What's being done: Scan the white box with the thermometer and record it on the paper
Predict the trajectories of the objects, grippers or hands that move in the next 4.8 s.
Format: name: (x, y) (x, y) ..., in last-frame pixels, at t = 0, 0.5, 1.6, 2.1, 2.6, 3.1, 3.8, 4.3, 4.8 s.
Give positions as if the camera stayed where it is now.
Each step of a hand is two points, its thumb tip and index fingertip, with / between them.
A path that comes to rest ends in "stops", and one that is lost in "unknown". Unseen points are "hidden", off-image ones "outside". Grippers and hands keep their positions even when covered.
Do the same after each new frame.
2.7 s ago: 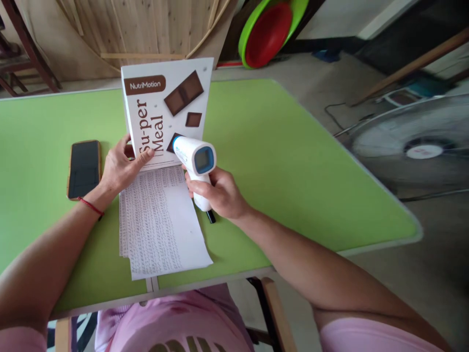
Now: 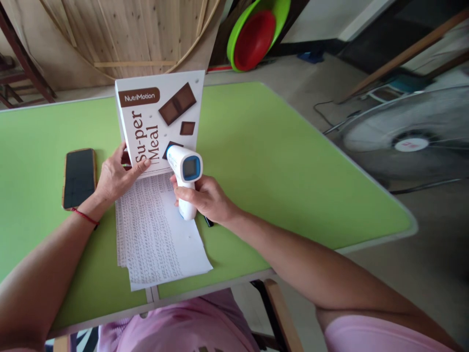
white Super Meal box: (160, 122) (142, 104) (143, 116) stops
white and blue infrared thermometer: (185, 176) (201, 169) (224, 159) (210, 151) (213, 157) (214, 159) stops
black pen: (208, 221) (208, 221) (208, 221) (208, 221) (208, 221) (208, 221) (209, 194) (207, 170) (222, 183)
left hand: (152, 162)/(143, 152) (136, 154)/(118, 131) (182, 237)/(179, 210) (185, 238)/(179, 212) (184, 241)/(178, 214) (186, 242)/(178, 215) (185, 241)/(177, 216) (186, 239)/(179, 211) (187, 239)/(180, 211)
right hand: (172, 191)/(177, 188) (186, 185)/(186, 175) (202, 176)/(206, 169) (202, 168)/(210, 159) (209, 169)/(216, 164) (210, 171)/(218, 162) (196, 183)/(188, 174) (212, 168)/(205, 143) (198, 164)/(193, 173)

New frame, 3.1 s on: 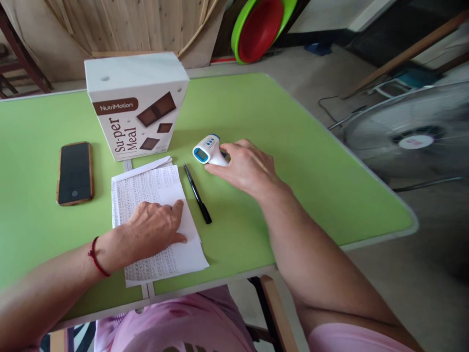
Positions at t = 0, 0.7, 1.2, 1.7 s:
black pen: (198, 194) (207, 191) (205, 165) (223, 179)
right hand: (208, 166)/(217, 157) (194, 179)/(186, 170) (210, 163)/(204, 137) (196, 159)/(191, 168)

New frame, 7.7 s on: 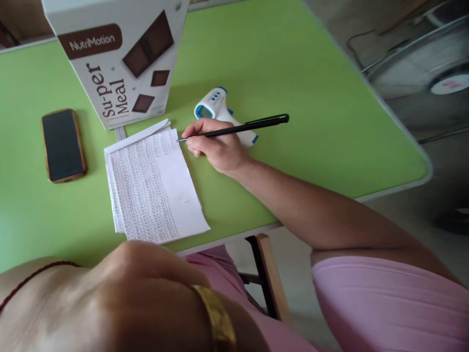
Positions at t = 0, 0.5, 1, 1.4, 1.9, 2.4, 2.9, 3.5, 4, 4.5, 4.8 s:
black pen: (234, 129) (232, 127) (237, 133) (231, 140) (228, 143) (229, 143) (230, 142) (231, 141) (232, 141) (230, 141) (227, 140)
right hand: (184, 140)/(185, 141) (187, 136)/(185, 136) (187, 146)/(189, 144) (182, 147)/(188, 154) (181, 149)/(187, 155) (182, 149)/(188, 155) stops

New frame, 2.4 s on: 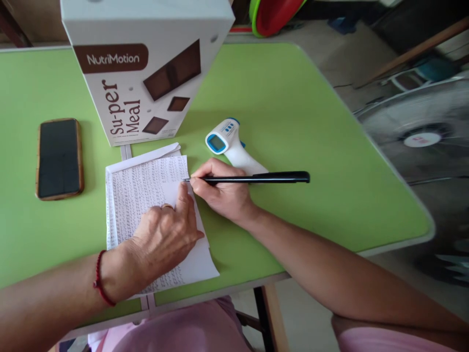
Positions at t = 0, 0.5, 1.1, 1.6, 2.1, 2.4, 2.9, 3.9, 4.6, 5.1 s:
black pen: (248, 179) (249, 178) (252, 177) (253, 178) (252, 178) (252, 176) (256, 170) (255, 172) stops

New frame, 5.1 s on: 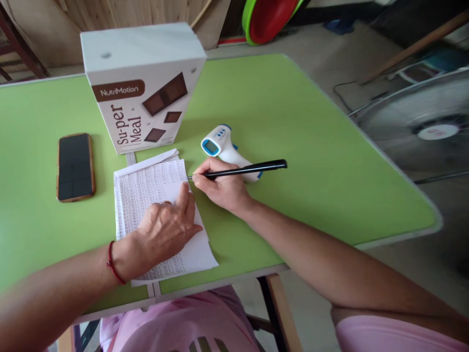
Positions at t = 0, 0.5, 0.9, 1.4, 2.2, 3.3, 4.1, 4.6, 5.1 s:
white Super Meal box: (144, 91) (144, 91) (144, 91) (147, 94) (145, 92) (162, 108) (166, 108) (164, 106) (149, 94)
white and blue infrared thermometer: (226, 149) (226, 149) (226, 149) (226, 149) (223, 143) (198, 170) (196, 173) (209, 173) (220, 170)
black pen: (238, 171) (237, 171) (220, 189) (177, 217) (180, 227) stops
left hand: (195, 224)/(189, 194) (194, 225)/(190, 195) (194, 213)/(187, 204) (132, 136)/(104, 112) (140, 136)/(128, 133) (155, 153)/(136, 139) (157, 154)/(138, 140) (152, 148)/(139, 137) (133, 147)/(117, 124)
right hand: (194, 175)/(199, 180) (194, 174)/(200, 181) (199, 168)/(194, 165) (190, 187)/(175, 187) (216, 155)/(224, 155) (188, 180)/(179, 180) (187, 186)/(185, 186) (189, 193)/(193, 185) (196, 190)/(197, 179)

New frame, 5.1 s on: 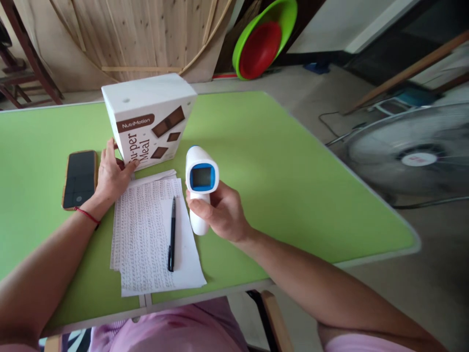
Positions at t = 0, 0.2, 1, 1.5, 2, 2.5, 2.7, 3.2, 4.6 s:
white and blue infrared thermometer: (200, 186) (208, 178) (210, 164) (198, 170) stops
black pen: (172, 234) (172, 234) (172, 234) (168, 220) (231, 191) (210, 195) (203, 189) (197, 196) (198, 196)
left hand: (136, 163)/(123, 144) (131, 161)/(114, 142) (186, 291)/(189, 266) (165, 267)/(172, 241) (164, 268)/(177, 235) (174, 266)/(180, 231) (188, 278)/(180, 231) (182, 257)/(181, 225) (178, 247)/(177, 227)
right hand: (186, 202)/(189, 194) (192, 192)/(196, 187) (209, 174)/(215, 167) (177, 213)/(167, 216) (201, 188)/(201, 186) (186, 199)/(185, 196) (182, 198)/(183, 196) (178, 197)/(181, 201) (177, 198)/(180, 202)

